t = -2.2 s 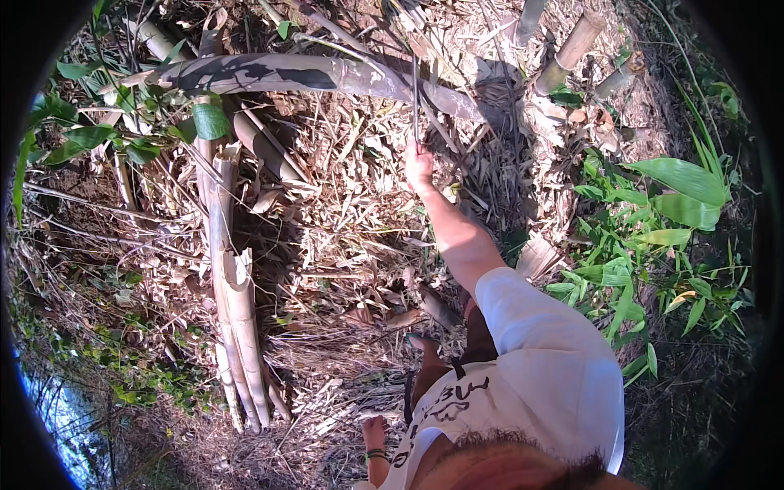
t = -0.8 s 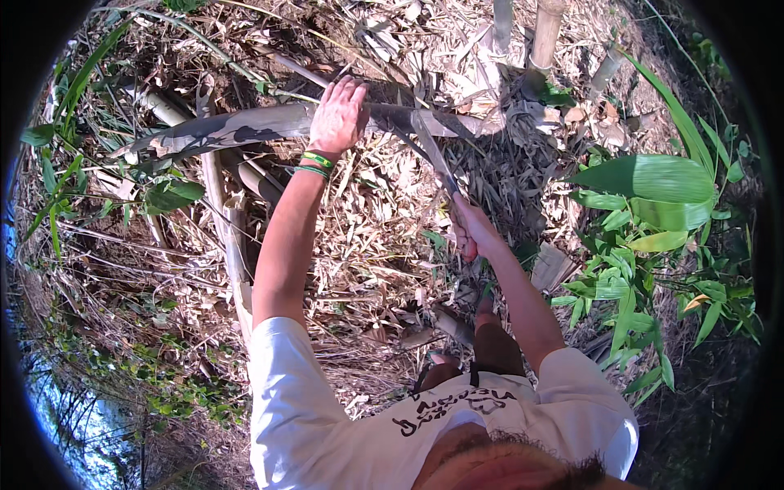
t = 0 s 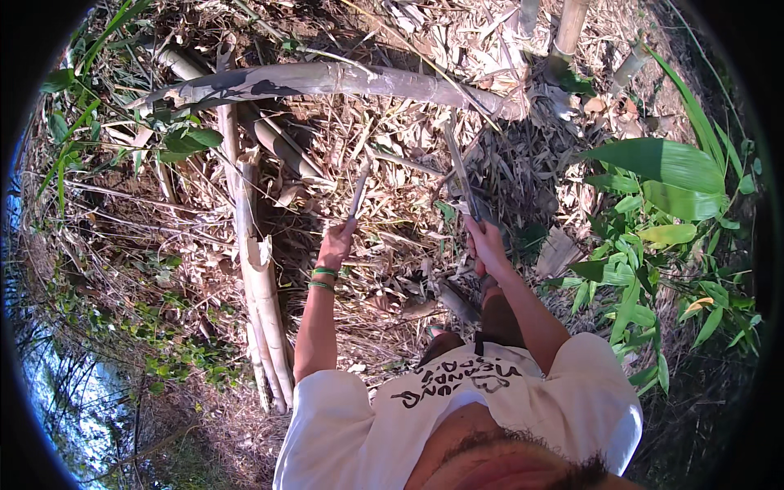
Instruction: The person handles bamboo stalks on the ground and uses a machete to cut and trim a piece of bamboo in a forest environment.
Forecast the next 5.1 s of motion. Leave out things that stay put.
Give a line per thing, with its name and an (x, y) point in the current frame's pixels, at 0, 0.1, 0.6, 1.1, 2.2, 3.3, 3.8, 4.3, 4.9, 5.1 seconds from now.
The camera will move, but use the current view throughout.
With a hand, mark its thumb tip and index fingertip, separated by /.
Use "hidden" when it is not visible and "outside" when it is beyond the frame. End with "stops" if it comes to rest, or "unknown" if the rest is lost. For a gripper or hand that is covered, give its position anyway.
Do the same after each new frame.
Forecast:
machete: (462, 174) (457, 191) (461, 216) (471, 232) (485, 58) (551, 200) (545, 148) hidden hidden hidden
bent bamboo stick: (361, 184) (349, 235) (263, 381) hidden hidden hidden hidden hidden hidden hidden
short brown stick: (451, 175) (451, 175) (451, 175) (451, 175) (451, 175) (497, 96) outside (680, 97) hidden hidden
long thin dry bamboo twig: (423, 59) (423, 59) (423, 59) (423, 59) (423, 59) (423, 59) outside hidden hidden hidden
left hand: (353, 220)/(354, 235) (351, 262)/(359, 275) (301, 398)/(307, 405) (311, 347)/(301, 344) (337, 333)/(329, 327) (469, 136)/(456, 144) outside (669, 96)/(664, 90) (621, 166)/(641, 148) (483, 168)/(483, 149)
right hand: (466, 218)/(471, 235) (461, 226)/(468, 243) (461, 252)/(468, 267) (467, 261)/(470, 282) (485, 87)/(491, 96) (540, 219)/(543, 234) (541, 214)/(544, 219) (552, 198)/(551, 209) (648, 169)/(643, 179) (654, 180)/(650, 191)

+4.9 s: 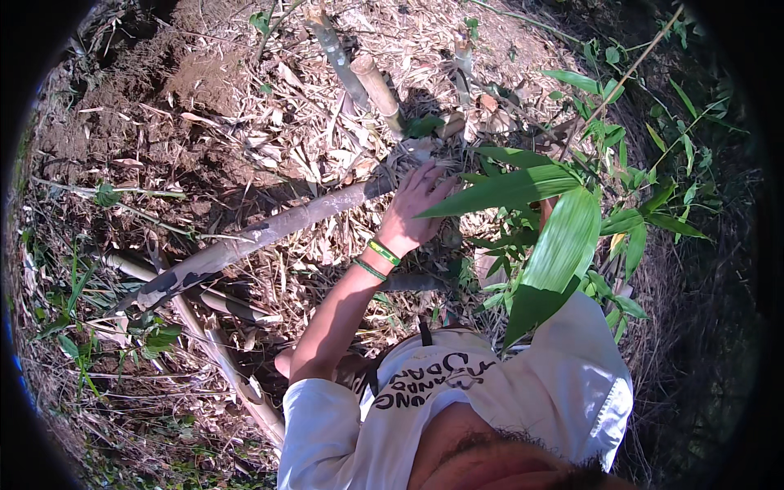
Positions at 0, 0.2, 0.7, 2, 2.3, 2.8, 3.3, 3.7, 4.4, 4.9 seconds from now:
machete: hidden hidden (488, 89) (356, 180) (300, 75) (311, 174) (355, 204) (298, 157) (333, 185) (333, 164)
long thin dry bamboo twig: (622, 81) (669, 196) (622, 171) stops
left hand: (442, 207)/(451, 180) (353, 271)/(346, 257) (261, 339)/(249, 335) (220, 274)/(195, 255) (220, 275)/(196, 255) (222, 277)/(198, 254) stops
right hand: (495, 170)/(499, 178) (510, 170)/(515, 180) (487, 150)/(492, 169) (373, 212)/(386, 212) (278, 98)/(285, 107) (327, 200)/(345, 198) (373, 227)/(379, 227) (321, 183)/(331, 182) (357, 208)/(367, 206) (343, 197)/(346, 194)

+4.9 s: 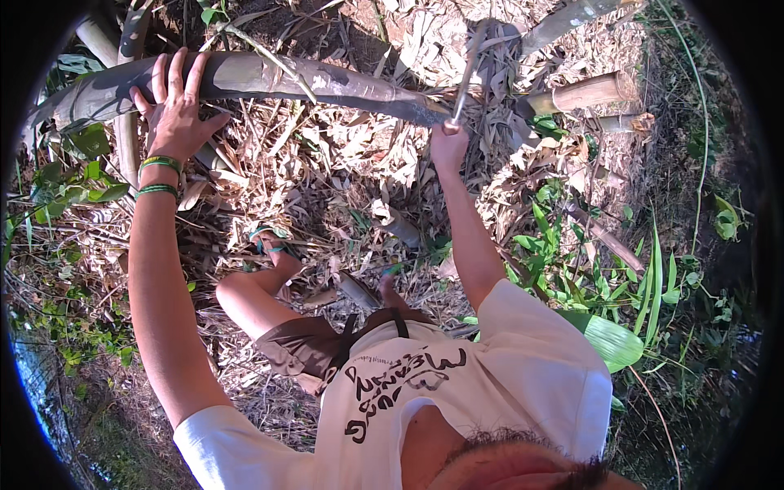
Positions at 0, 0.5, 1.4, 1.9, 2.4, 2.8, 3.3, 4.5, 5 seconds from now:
machete: (467, 80) (486, 13) (560, 11) (421, 116) (678, 124) (439, 108) (441, 128) outside (419, 120)
left hand: (215, 113)/(206, 51) (211, 124)/(202, 57) (210, 124)/(204, 58) (214, 123)/(204, 58) (203, 132)/(198, 61) (214, 121)/(206, 53) (230, 109)/(230, 38) (207, 132)/(203, 62) (211, 130)/(205, 60)
right hand: (443, 120)/(444, 117) (478, 55)/(495, 72) (518, 35)/(524, 46) (414, 156)/(421, 165) (571, 68)/(568, 93) (436, 157)/(446, 164) (438, 176)/(442, 180) (511, 5)/(528, 25) (422, 169)/(426, 171)

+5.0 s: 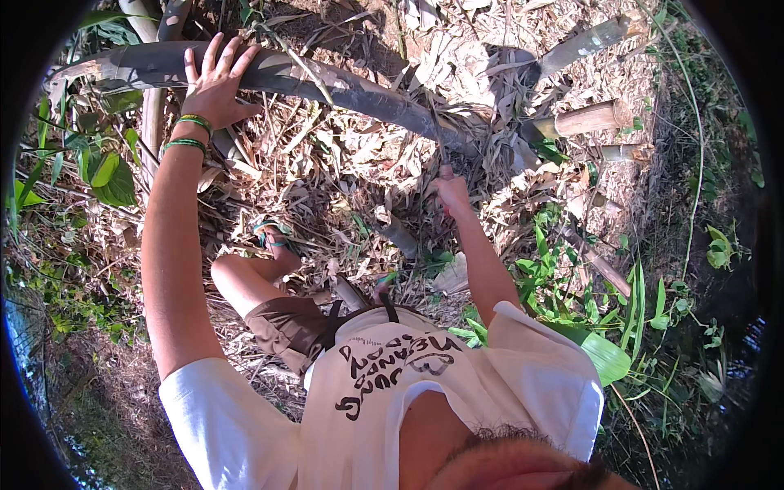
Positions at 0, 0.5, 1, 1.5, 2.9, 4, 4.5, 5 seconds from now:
machete: (439, 137) (480, 101) (596, 39) (451, 137) (460, 138) (508, 38) (445, 136) (666, 61)
right hand: (435, 184)/(438, 187) (452, 148)/(458, 150) (558, 48)/(560, 62) (449, 181)/(454, 186) (468, 169)/(472, 175) (487, 82)/(497, 90) (434, 174)/(439, 180) (616, 51)/(612, 68)

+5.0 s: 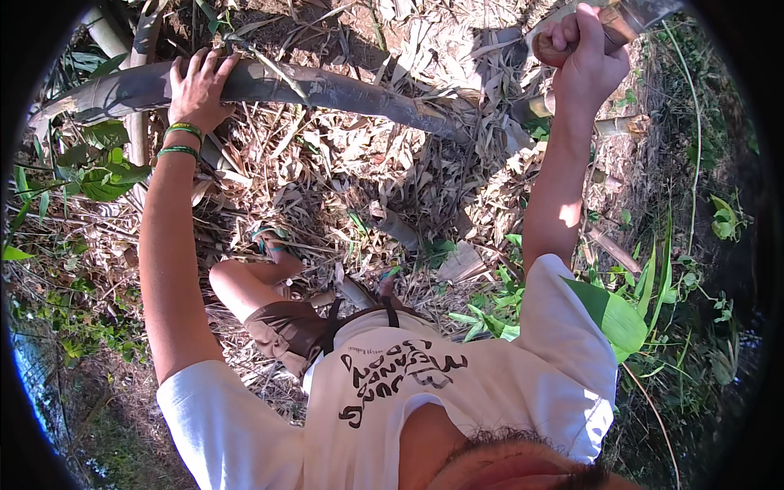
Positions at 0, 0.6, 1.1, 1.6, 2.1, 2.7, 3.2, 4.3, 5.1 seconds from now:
machete: (637, 15) (436, 106) (422, 126) (663, 22) (422, 117) (432, 129) (584, 2) (440, 129) (446, 130)
left hand: (221, 107)/(237, 50) (228, 103)/(241, 49) (226, 104)/(240, 53) (225, 104)/(238, 57) (227, 103)/(239, 59) (232, 107)/(247, 61) (226, 101)/(239, 55) (250, 93)/(270, 45) (232, 104)/(250, 61)
right hand: (582, 10)/(581, 29) (436, 142)/(443, 149) (407, 163)/(412, 169) (603, 5)/(602, 20) (432, 152)/(440, 156) (435, 164)/(437, 164) outside/(539, 19) (426, 173)/(426, 180) (424, 159)/(427, 163)

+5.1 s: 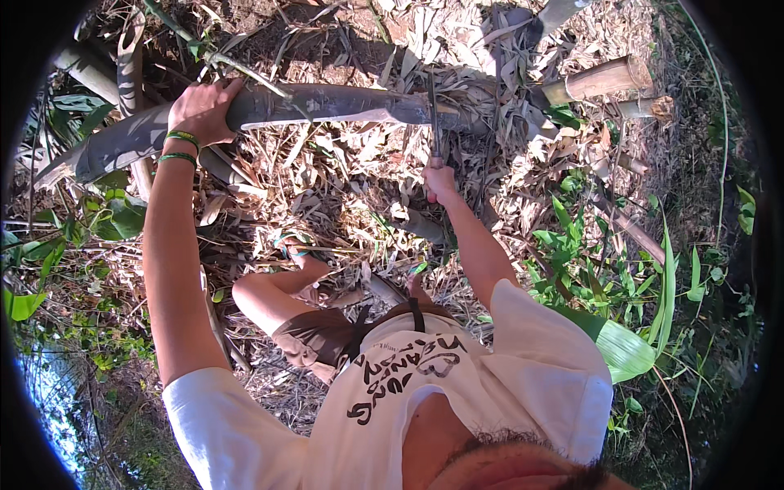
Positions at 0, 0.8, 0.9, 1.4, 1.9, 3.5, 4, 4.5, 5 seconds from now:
machete: (435, 122) (427, 69) (424, 123) outside (397, 110) (459, 219) (409, 136) outside (407, 127)
left hand: (209, 151)/(215, 103) (210, 150)/(212, 105) (213, 145)/(213, 101) (206, 155)/(206, 105) (209, 149)/(204, 106) (154, 118)/(124, 134) (178, 161)/(165, 114) (172, 161)/(162, 111) (179, 160)/(169, 110)
right hand: (419, 157)/(423, 160) (456, 120)/(457, 125) (431, 157)/(436, 160) outside (414, 154)/(423, 155) (455, 268)/(464, 261) (397, 179)/(408, 183) (476, 17)/(484, 42) (399, 166)/(406, 175)

